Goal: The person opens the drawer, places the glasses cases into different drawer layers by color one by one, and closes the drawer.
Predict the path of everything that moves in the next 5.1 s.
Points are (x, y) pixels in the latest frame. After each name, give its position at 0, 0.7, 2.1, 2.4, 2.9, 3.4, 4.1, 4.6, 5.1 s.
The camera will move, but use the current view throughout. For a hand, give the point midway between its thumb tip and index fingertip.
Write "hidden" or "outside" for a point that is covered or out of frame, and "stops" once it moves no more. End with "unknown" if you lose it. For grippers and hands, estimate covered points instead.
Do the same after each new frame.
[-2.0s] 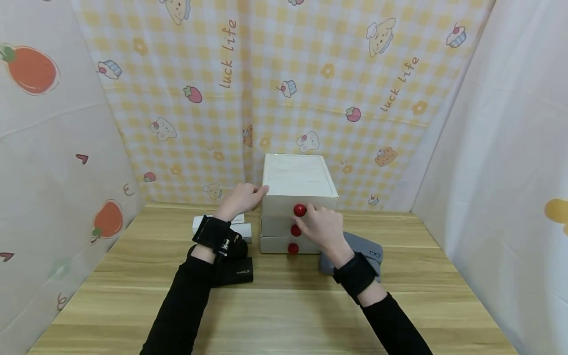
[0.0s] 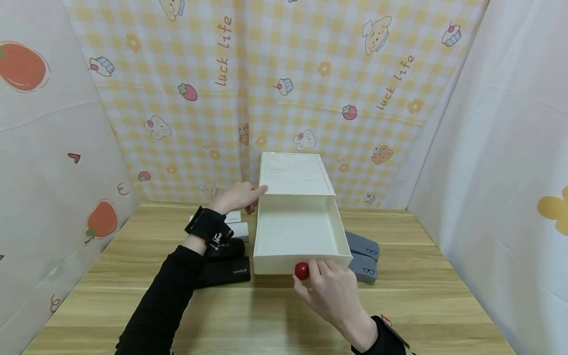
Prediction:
gray glasses case: (358, 268) hidden (354, 268) (357, 264) (376, 226) (348, 196) (304, 214) (293, 223) (292, 212)
right hand: (303, 280) (319, 269) (345, 269) (351, 266) (377, 228) (351, 198) (306, 216) (292, 225) (292, 214)

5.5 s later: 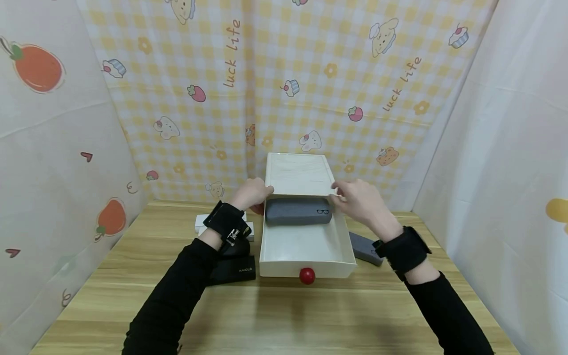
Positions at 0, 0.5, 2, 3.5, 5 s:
gray glasses case: (363, 248) (363, 248) (368, 228) (305, 236) (306, 238)
right hand: (329, 194) (353, 222) (365, 227) (303, 237) (295, 282)

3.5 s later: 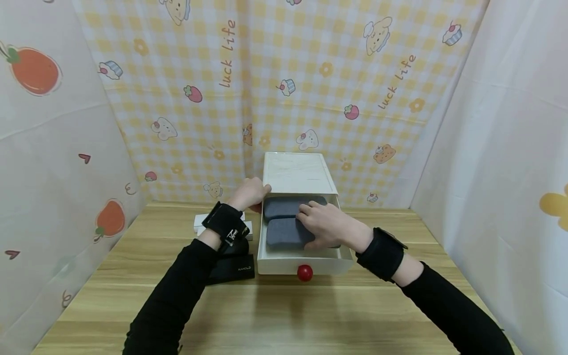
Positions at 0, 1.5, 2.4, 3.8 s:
white drawer with red knob: (304, 265) (305, 266) (302, 234) (300, 205)
right hand: (300, 235) (292, 279) (292, 245) (291, 211)

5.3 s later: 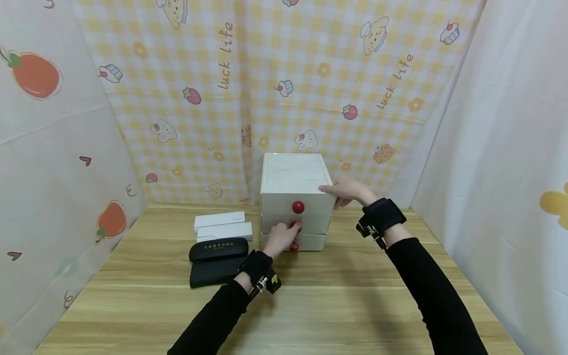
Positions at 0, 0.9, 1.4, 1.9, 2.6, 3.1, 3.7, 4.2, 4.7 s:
white drawer with red knob: (296, 225) (296, 233) (298, 256) (299, 268) (301, 277) stops
left hand: (297, 232) (298, 243) (297, 269) (296, 282) (288, 306) (249, 290) (237, 273) (242, 276) (244, 274)

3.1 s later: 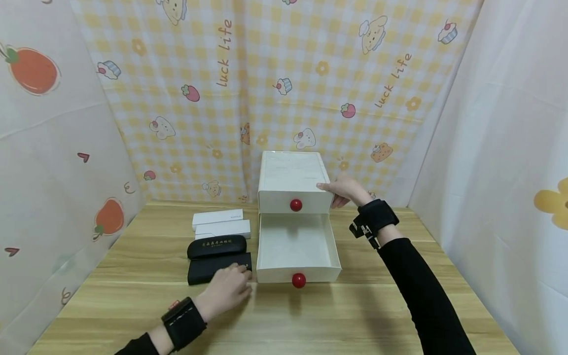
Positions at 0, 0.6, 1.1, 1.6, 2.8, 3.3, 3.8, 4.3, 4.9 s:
black rectangular glasses case: (218, 267) (220, 268) (221, 270) (222, 270) (266, 224) (294, 230) (293, 230) (292, 224) (291, 226)
left hand: (247, 287) (235, 271) (240, 273) (242, 272) (287, 229) (313, 236) (310, 237) (307, 229) (287, 230)

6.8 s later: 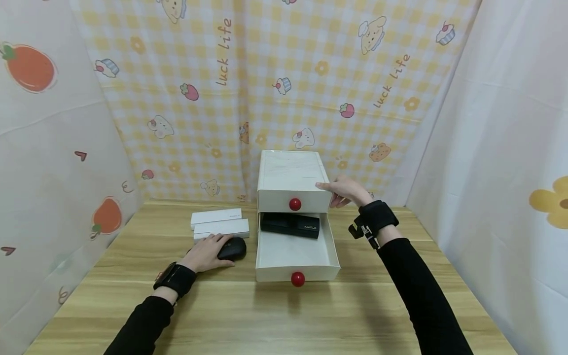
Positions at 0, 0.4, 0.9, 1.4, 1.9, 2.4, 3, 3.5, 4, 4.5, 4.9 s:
white drawer with red knob: (297, 273) (297, 273) (297, 273) (297, 273) (297, 273) (297, 273) (297, 273) (298, 267) (295, 245) (293, 227) (292, 223)
black oval glasses case with gold lettering: (217, 252) (218, 239) (230, 225) (283, 233) (291, 246) (289, 244) (289, 236) (289, 236) (289, 236) hidden hidden
left hand: (230, 251) (229, 238) (245, 224) (299, 237) (308, 249) (307, 246) (306, 285) (303, 276) (297, 253) (294, 231) (293, 228)

